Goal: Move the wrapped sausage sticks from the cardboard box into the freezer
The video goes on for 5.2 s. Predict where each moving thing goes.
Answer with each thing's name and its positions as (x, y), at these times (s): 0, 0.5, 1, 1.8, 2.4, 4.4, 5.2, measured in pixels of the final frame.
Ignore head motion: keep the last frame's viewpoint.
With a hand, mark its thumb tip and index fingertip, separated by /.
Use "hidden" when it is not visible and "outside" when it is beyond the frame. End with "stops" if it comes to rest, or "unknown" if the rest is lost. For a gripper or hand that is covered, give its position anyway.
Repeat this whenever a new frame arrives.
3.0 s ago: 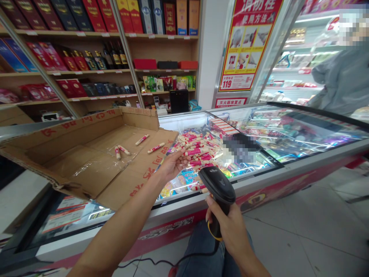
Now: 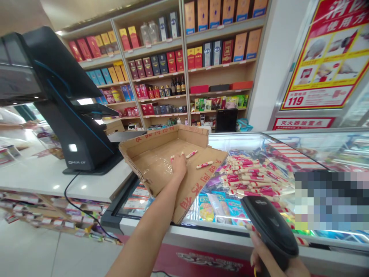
black handheld barcode scanner: (286, 243) (288, 245) (296, 257) (253, 227) (254, 225) hidden (302, 263)
wrapped sausage stick with pink label: hidden hidden hidden (219, 178) (219, 180) (179, 156) (181, 157)
left hand: (184, 158)/(184, 157) (212, 163)/(214, 165) (226, 182)/(226, 184) (227, 181)/(229, 180) (229, 183)/(230, 187) (185, 158)/(185, 161) (240, 191)/(242, 190)

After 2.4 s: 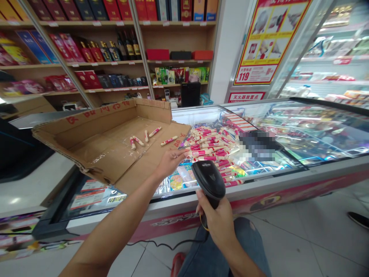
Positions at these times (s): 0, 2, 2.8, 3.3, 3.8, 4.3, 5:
black handheld barcode scanner: (209, 183) hidden (238, 197) (233, 185) (223, 180) stops
wrapped sausage stick with pink label: (182, 153) (138, 136) (143, 138) stops
wrapped sausage stick with pink label: hidden hidden hidden (192, 147) (194, 147) (193, 148) (182, 139)
left hand: (190, 153)/(191, 158) (146, 137)/(146, 141) (201, 159)/(202, 158) (199, 148)/(197, 154) (201, 148)/(198, 156) (201, 148)/(195, 157) (188, 139)/(190, 145)

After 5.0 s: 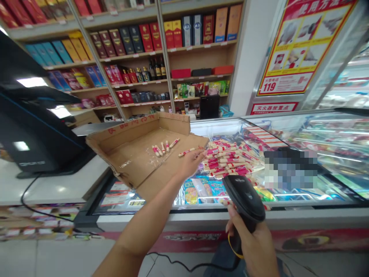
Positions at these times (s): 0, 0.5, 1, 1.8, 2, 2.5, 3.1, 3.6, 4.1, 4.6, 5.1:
black handheld barcode scanner: (244, 202) (236, 203) (250, 216) (278, 244) (284, 254) (275, 246) (241, 203) (232, 197) stops
wrapped sausage stick with pink label: (200, 152) (154, 149) (158, 148) (162, 149) stops
wrapped sausage stick with pink label: hidden hidden hidden (230, 196) (229, 196) (223, 191) (202, 158) (203, 162) (202, 165) (202, 165) (190, 151)
left hand: (207, 152)/(208, 158) (158, 145)/(162, 151) (166, 150)/(161, 153) (230, 200)/(230, 193) (226, 199)/(226, 195) (221, 192)/(224, 191) (209, 163)/(212, 155) (208, 165)/(210, 159) (208, 167)/(212, 163) (208, 166)/(211, 161) (191, 152)/(195, 147)
right hand: (227, 207)/(225, 216) (222, 208)/(226, 234) unknown

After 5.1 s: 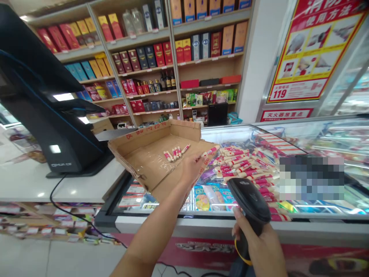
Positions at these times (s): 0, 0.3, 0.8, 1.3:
black handheld barcode scanner: (249, 205) (248, 207) (250, 210) (266, 215)
wrapped sausage stick with pink label: (203, 155) (177, 149) (171, 155) (176, 153)
left hand: (205, 157)/(208, 152) (178, 150)/(179, 152) (175, 158)/(173, 160) (188, 154)/(190, 152)
right hand: (233, 209)/(237, 230) (232, 211)/(236, 236) (234, 216)/(240, 242) (247, 218)/(249, 232)

